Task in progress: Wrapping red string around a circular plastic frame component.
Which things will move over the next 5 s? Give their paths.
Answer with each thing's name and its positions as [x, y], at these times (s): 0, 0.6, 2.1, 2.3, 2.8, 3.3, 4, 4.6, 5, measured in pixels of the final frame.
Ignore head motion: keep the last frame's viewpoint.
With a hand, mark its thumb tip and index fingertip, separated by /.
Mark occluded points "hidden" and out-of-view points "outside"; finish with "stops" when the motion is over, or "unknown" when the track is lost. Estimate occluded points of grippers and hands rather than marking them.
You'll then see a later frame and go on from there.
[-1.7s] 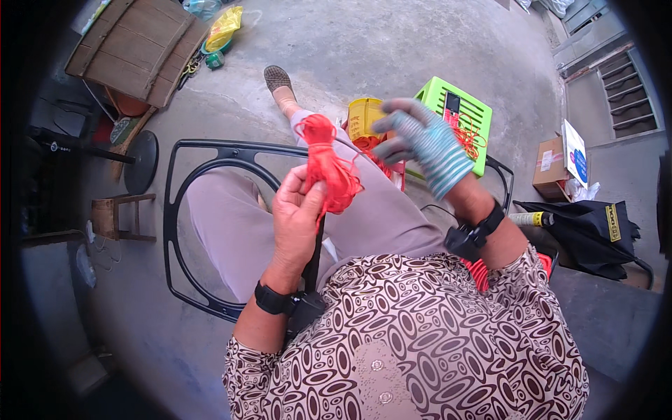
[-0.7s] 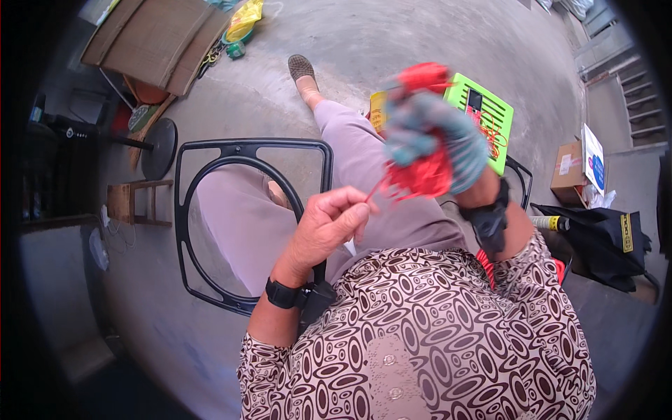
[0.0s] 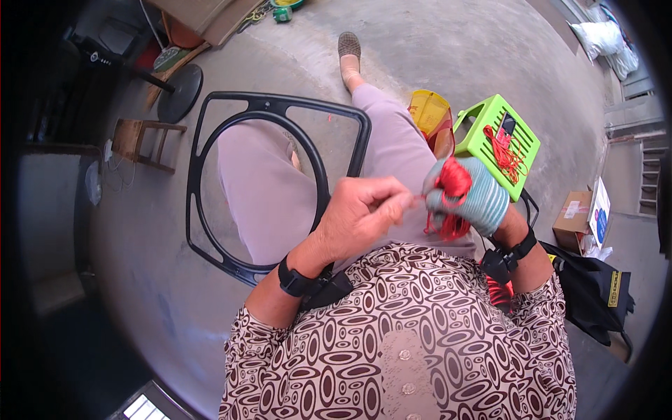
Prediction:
bundle of red string: [452, 199] [379, 193] [457, 163] [465, 180] [485, 163] [393, 147] [347, 179] [370, 172] [385, 155]
black plastic frame with circular ring: [268, 189] [272, 192] [259, 203] [261, 205] [272, 208] [281, 202] [294, 197] stops
left hand: [404, 201]/[407, 208] [325, 181]/[333, 166] [275, 185]/[288, 182] [291, 183]/[304, 180] [315, 184]/[322, 185] [337, 186]/[340, 196] [368, 200]/[362, 184] [369, 205]/[360, 186] [369, 203]/[355, 178]
right hand: [431, 197]/[431, 190] [356, 169]/[353, 171] [467, 117]/[443, 125] [469, 138]/[450, 147] [502, 131]/[486, 135] [383, 131]/[394, 120] [345, 148]/[312, 149] [344, 136]/[323, 143] [377, 115]/[365, 122]

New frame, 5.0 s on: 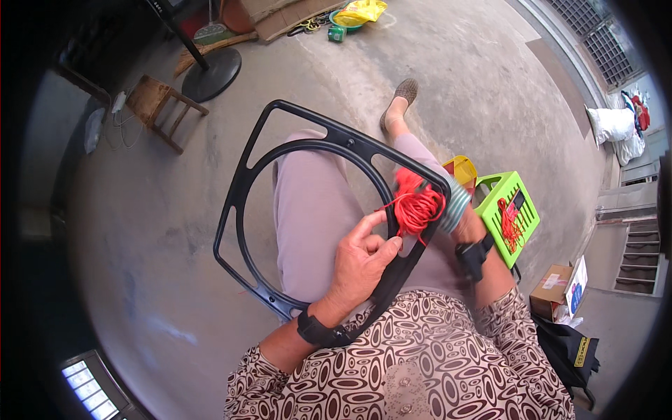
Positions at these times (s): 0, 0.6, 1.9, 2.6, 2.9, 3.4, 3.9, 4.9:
bundle of red string: [416, 204] hidden hidden [376, 206] [403, 210] [399, 268] [407, 248] [526, 198]
black plastic frame with circular ring: [318, 220] [319, 220] [322, 225] [254, 242] [247, 239] [217, 264] [226, 263] [300, 227]
left hand: [395, 244]/[384, 217] [400, 238]/[398, 243] [354, 224]/[360, 224] [230, 239]/[242, 247] [219, 247]/[230, 254] [180, 334]/[192, 340] [211, 333]/[219, 333] [369, 230]/[358, 232]
right hand: [421, 167]/[405, 169] [417, 121]/[415, 119] [369, 233]/[363, 228] [370, 207]/[371, 204] [412, 193]/[387, 192] [403, 289]/[369, 265] [391, 261]/[389, 248] [545, 186]/[539, 185]

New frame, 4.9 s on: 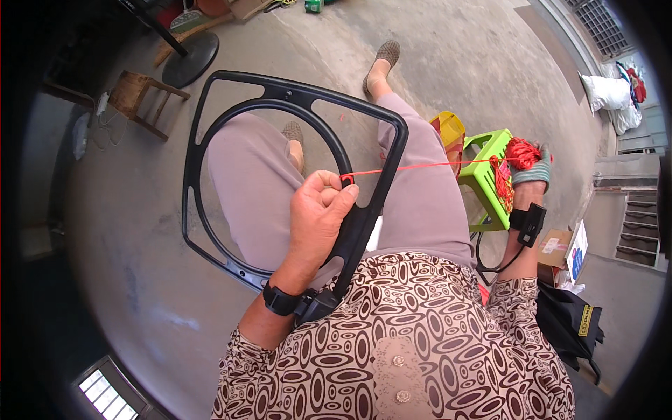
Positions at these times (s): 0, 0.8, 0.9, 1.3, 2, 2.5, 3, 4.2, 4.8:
bundle of red string: [522, 154] [385, 180] [383, 181] [413, 206] [418, 206] [414, 215] [525, 196] [379, 171] [482, 174]
left hand: [352, 186]/[341, 190] [359, 193]/[347, 197] [357, 193]/[346, 196] [358, 201]/[355, 202] [351, 208]/[360, 210] [354, 205]/[356, 211] [348, 207]/[351, 214] [355, 211]/[359, 214] [349, 209]/[346, 205]
right hand: [541, 143]/[535, 141] [364, 183]/[362, 176] [361, 193]/[359, 185] [393, 209]/[394, 209] [402, 189]/[404, 195] [397, 199]/[399, 208] [545, 178]/[533, 176] [382, 132]/[367, 137] [481, 159]/[475, 147]

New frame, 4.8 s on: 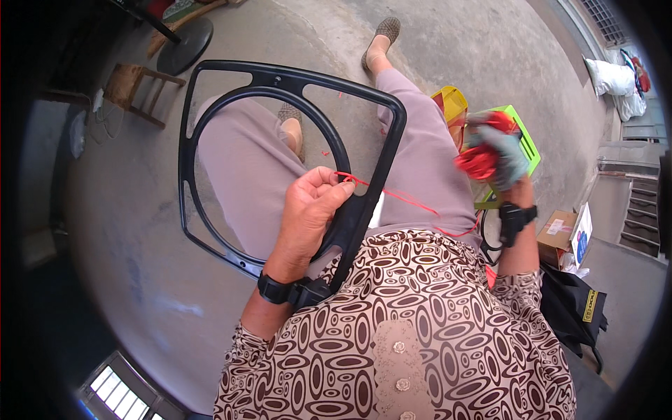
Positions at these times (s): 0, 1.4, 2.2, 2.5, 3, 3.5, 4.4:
bundle of red string: [485, 149] [415, 177] [347, 165] [366, 159] [528, 161] [437, 157] [396, 175]
left hand: [347, 185]/[343, 181] [339, 180]/[343, 174] [358, 190]/[361, 166] [359, 187]/[366, 181] [338, 182]/[345, 178] [345, 182]/[341, 180] [341, 184]/[334, 182]
right hand: [484, 133]/[478, 122] [396, 180]/[397, 176] [339, 110]/[307, 119] [368, 127]/[321, 113] [543, 137]/[533, 136] [424, 149]/[409, 130] [371, 188]/[368, 179]

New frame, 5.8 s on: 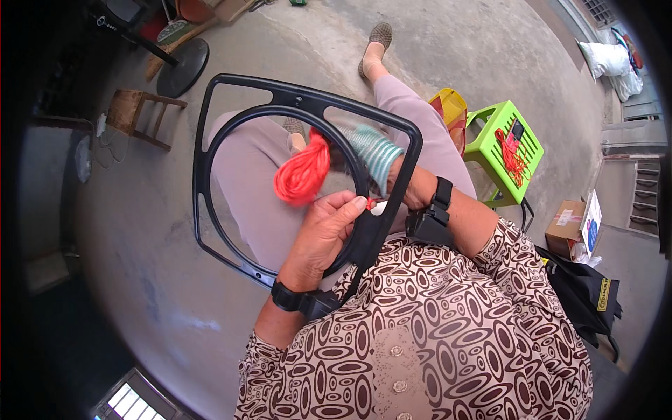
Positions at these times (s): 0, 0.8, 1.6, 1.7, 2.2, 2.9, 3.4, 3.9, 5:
bundle of red string: [304, 170] [525, 157] [392, 197] [391, 198] [394, 199] [421, 205] [411, 197] [344, 147] [533, 169]
black plastic frame with circular ring: [290, 191] [275, 196] [277, 195] [277, 195] [277, 196] [278, 195] [279, 194] [289, 191] [282, 192]
left hand: [360, 199]/[368, 198] [338, 192]/[345, 192] [343, 193]/[338, 183] [342, 193]/[336, 185] [332, 192]/[332, 194] [342, 193]/[349, 192] [345, 194]/[349, 193] [359, 196]/[366, 199] [347, 192]/[353, 189]
right hand: [331, 122]/[318, 132] [543, 127]/[529, 122] [368, 180]/[358, 171] [364, 191]/[354, 185] [365, 192]/[354, 186] [426, 143]/[411, 154] [408, 149]/[401, 153] [361, 126]/[359, 121] [542, 141]/[532, 144]

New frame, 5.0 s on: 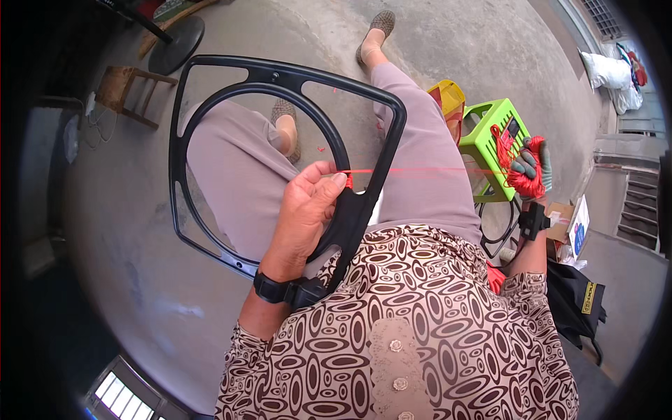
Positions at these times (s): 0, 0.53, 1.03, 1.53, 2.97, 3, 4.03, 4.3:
bundle of red string: [528, 168] [382, 175] [402, 174] [405, 157] [381, 139] [384, 130] [495, 152] [397, 189]
left hand: [339, 176]/[345, 174] [324, 173]/[336, 180] [338, 176]/[341, 178] [339, 174]/[342, 176] [351, 177]/[356, 180] [350, 176]/[355, 180] [338, 170]/[340, 168] [339, 174]/[341, 174]
right hand: [539, 141]/[530, 143] [359, 166]/[351, 154] [377, 164]/[374, 148] [379, 156]/[384, 144] [407, 96]/[384, 94] [413, 93]/[393, 90] [476, 145]/[476, 137] [374, 165]/[364, 144]

